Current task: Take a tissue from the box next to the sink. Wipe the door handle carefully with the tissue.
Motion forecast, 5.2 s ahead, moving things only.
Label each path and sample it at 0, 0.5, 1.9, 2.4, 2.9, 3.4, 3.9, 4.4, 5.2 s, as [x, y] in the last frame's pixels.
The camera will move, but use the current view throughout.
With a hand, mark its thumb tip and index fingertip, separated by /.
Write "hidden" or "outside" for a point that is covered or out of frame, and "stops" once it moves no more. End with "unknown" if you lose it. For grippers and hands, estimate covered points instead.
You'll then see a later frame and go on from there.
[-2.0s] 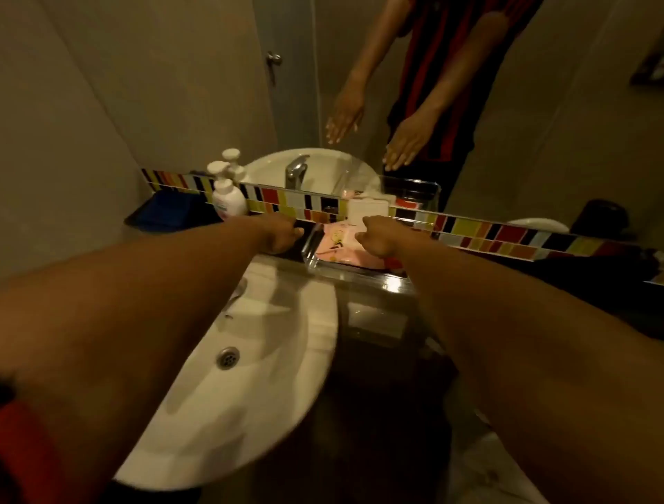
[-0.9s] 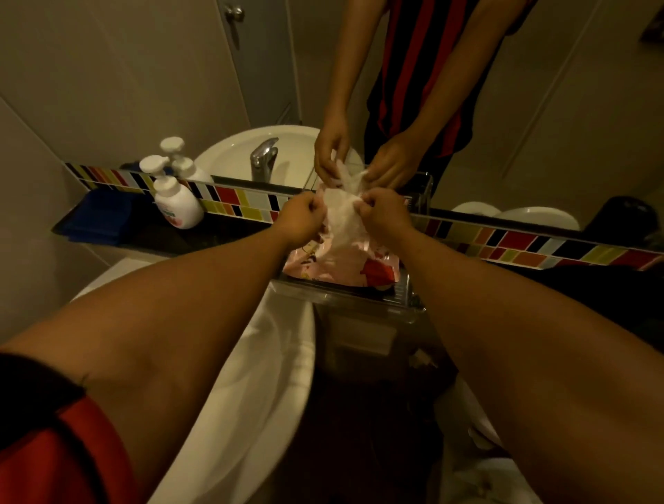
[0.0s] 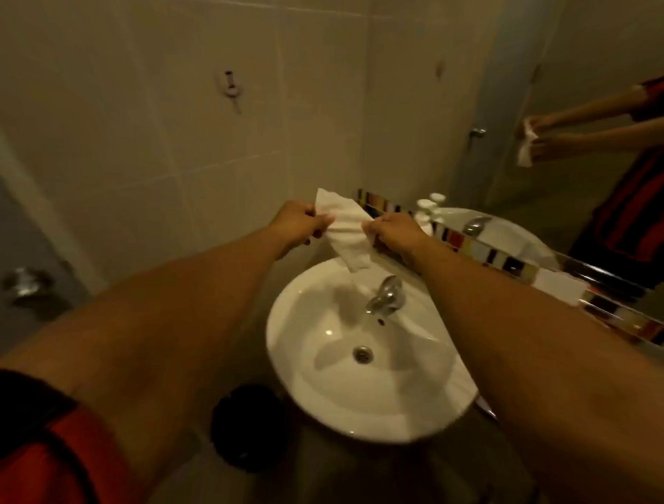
white tissue: [345, 225] [75, 310] [53, 332] [35, 303] [34, 302] [37, 303] [35, 304] [31, 298] [26, 294]
left hand: [333, 218]/[330, 225] [27, 312]/[26, 292] [12, 345]/[21, 337] outside outside [4, 286]/[14, 285] [3, 294]/[19, 302] [7, 299]/[19, 304] outside
right hand: [363, 227]/[365, 235] [92, 289]/[107, 298] [81, 315]/[65, 310] [62, 280]/[58, 273] [62, 275]/[62, 275] [45, 281]/[44, 274] [43, 279]/[44, 287] [41, 284]/[37, 277] [16, 301]/[23, 286]

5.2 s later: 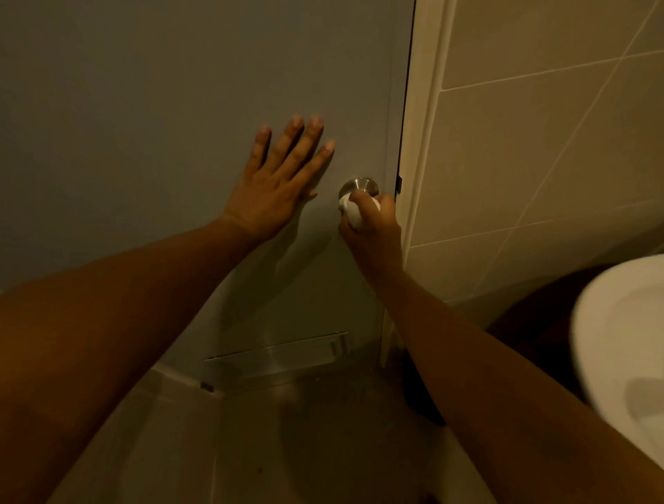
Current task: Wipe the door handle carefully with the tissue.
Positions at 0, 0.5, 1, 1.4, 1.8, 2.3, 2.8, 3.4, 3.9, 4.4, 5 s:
white tissue: [354, 210] [356, 212] [357, 206] [363, 215] [357, 206] [352, 204] [347, 210] [347, 211] [376, 216] [379, 220] [375, 209]
left hand: [312, 184]/[325, 137] [312, 188]/[327, 138] [315, 189]/[326, 141] [316, 189]/[326, 140] [315, 187]/[325, 139] [319, 191]/[327, 142] [318, 190]/[326, 141] [310, 181]/[327, 139] [374, 217]/[364, 194] [380, 220]/[368, 191] [388, 211]/[365, 197]
right hand: [344, 216]/[352, 200] [342, 217]/[350, 199] [342, 205]/[363, 193] [382, 223]/[378, 209] [365, 215]/[373, 194] [346, 219]/[370, 193] [344, 223]/[352, 197] [351, 227]/[354, 196] [380, 238]/[372, 196] [424, 167]/[396, 134] [410, 116]/[374, 89]

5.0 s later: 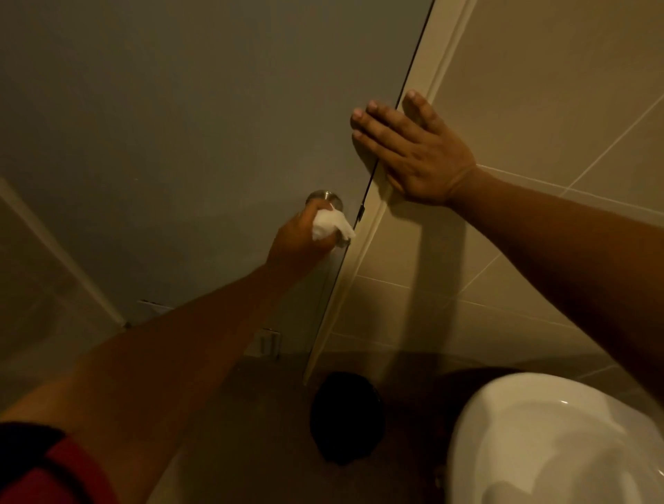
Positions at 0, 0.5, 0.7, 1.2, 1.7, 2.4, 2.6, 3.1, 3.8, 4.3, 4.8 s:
white tissue: [331, 223] [329, 212] [329, 214] [331, 220] [327, 222] [317, 226] stops
left hand: [341, 230]/[328, 210] [341, 225]/[327, 205] [337, 225]/[322, 207] [348, 243]/[327, 211] [325, 229]/[317, 208] [310, 229]/[320, 202] [319, 233]/[330, 206] [315, 228]/[313, 205] [313, 230]/[314, 202] [310, 239]/[307, 212] [311, 235]/[316, 208]
right hand: [384, 157]/[360, 121] [381, 161]/[358, 122] [381, 159]/[359, 121] [380, 161]/[359, 121] [377, 167]/[358, 123] [320, 231]/[332, 216] [318, 230]/[328, 220] [317, 232]/[328, 210] [320, 234]/[331, 220] [320, 232]/[325, 213] [321, 234]/[330, 217]

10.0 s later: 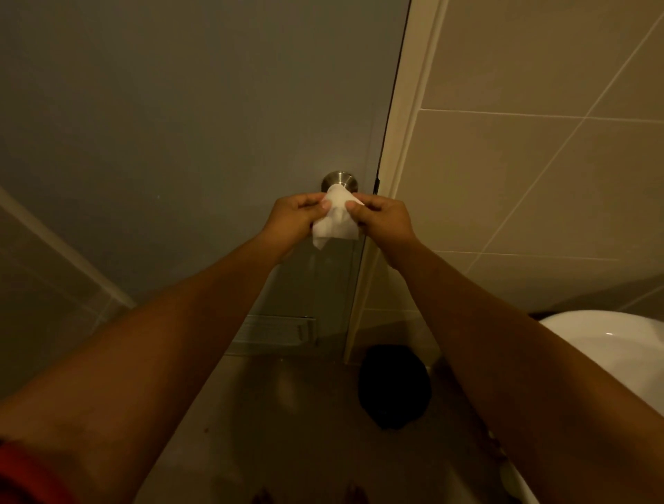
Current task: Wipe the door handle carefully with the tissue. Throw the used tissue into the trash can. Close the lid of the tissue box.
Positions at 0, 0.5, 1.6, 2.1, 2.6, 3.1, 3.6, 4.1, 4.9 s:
white tissue: [336, 216] [338, 220] [406, 337] [401, 377] [387, 378] [387, 378] [387, 378] [387, 378] hidden
left hand: [328, 207]/[326, 198] [326, 227]/[320, 224] [395, 328]/[391, 323] [386, 363]/[379, 359] [388, 348]/[383, 351] [417, 321]/[413, 312] [638, 385]/[607, 363] outside outside
right hand: [350, 205]/[352, 199] [365, 226]/[364, 226] [429, 352]/[426, 354] [414, 384]/[415, 380] [411, 372]/[412, 366] [455, 357]/[468, 355] outside outside outside

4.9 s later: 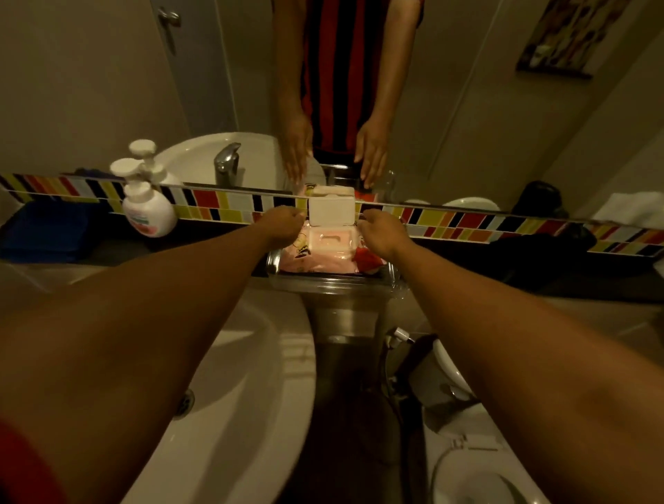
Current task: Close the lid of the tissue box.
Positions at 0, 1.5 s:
white flip lid of pink tissue pack: [332, 210] [330, 241]
left hand: [303, 213]/[302, 225] [312, 241]/[314, 241]
right hand: [361, 222]/[359, 223] [340, 248]/[344, 235]

